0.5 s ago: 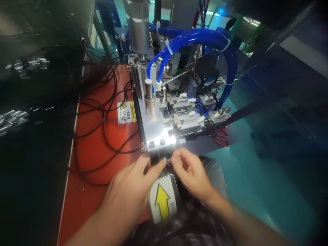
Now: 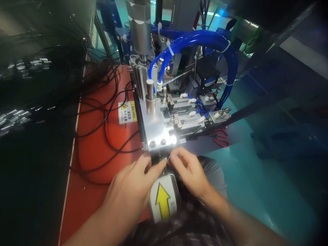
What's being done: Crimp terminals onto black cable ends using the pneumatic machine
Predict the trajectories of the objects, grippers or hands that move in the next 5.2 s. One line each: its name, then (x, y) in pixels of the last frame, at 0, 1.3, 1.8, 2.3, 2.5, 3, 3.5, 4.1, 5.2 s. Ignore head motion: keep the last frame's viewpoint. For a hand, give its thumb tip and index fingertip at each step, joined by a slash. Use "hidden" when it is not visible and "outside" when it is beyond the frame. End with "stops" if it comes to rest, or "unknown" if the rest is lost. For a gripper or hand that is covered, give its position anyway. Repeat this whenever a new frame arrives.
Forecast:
left hand: (148, 174)/(164, 161) (148, 173)/(161, 164) (148, 173)/(160, 164) (147, 172)/(161, 163) (147, 173)/(160, 164) (147, 173)/(160, 163) (146, 173)/(159, 163) (147, 175)/(158, 164) (148, 174)/(163, 163)
right hand: (172, 156)/(172, 164) (172, 158)/(170, 162) (173, 160)/(174, 169) (174, 163)/(174, 170) (174, 162)/(175, 166) (170, 155)/(175, 166) stops

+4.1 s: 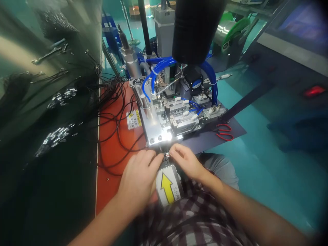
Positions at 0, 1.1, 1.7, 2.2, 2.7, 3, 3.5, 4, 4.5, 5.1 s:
left hand: (152, 166)/(161, 158) (153, 166)/(165, 158) (153, 166)/(164, 157) (153, 165)/(163, 157) (153, 167)/(164, 158) (153, 170)/(163, 158) (152, 170)/(164, 158) (154, 165)/(164, 158) (138, 172)/(148, 167) (152, 164)/(162, 159)

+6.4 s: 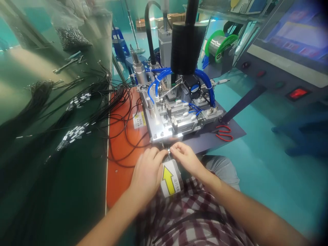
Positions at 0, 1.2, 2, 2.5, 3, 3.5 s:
left hand: (158, 160)/(165, 154) (136, 184)/(137, 166) (130, 170)/(129, 152) (130, 169)/(130, 153) (121, 170)/(124, 152) outside
right hand: (169, 146)/(174, 154) (193, 160)/(197, 169) (195, 178)/(200, 188) (191, 192)/(197, 199) (187, 196)/(195, 202) (186, 209)/(198, 211)

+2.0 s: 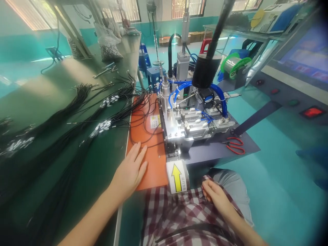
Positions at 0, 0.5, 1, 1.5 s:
left hand: (145, 161)/(146, 147) (146, 161)/(146, 147) (140, 159)/(143, 145) outside
right hand: (202, 180)/(206, 193) (197, 194)/(202, 204) (193, 197)/(200, 207) (190, 208)/(202, 215)

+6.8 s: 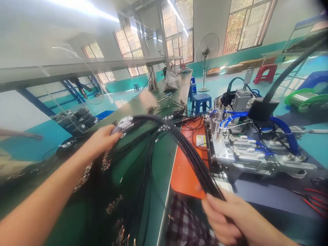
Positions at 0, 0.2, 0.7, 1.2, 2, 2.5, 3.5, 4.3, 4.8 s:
bundle of black cables with white labels: (159, 122) (176, 138) (172, 143) (174, 146) (171, 141) stops
left hand: (128, 130)/(126, 129) (158, 142)/(156, 136) (145, 175)/(152, 177) (167, 183)/(174, 187) (203, 216)/(207, 216) (226, 191)/(225, 191) (208, 171)/(209, 178) (210, 176)/(206, 181) (214, 179)/(211, 182)
right hand: (204, 193)/(198, 196) (176, 176)/(180, 182) (156, 191)/(160, 194) (168, 208)/(169, 200) (214, 225)/(210, 217) (237, 192)/(241, 188) (215, 174)/(211, 169) (215, 177)/(209, 168) (217, 176)/(217, 181)

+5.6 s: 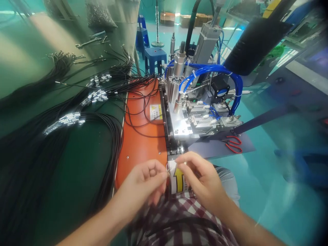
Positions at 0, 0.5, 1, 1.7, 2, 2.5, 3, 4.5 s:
left hand: (171, 173)/(165, 183) (169, 168)/(163, 177) (168, 166)/(163, 174) (165, 167)/(163, 175) (168, 168)/(168, 174) (173, 173)/(168, 180) (174, 175)/(169, 183) (175, 175)/(171, 184)
right hand: (181, 164)/(177, 168) (173, 164)/(170, 164) (174, 170)/(169, 173) (170, 172)/(175, 178) (170, 171)/(175, 179) (174, 176)/(177, 176) (174, 177)/(179, 180) (174, 177)/(177, 182)

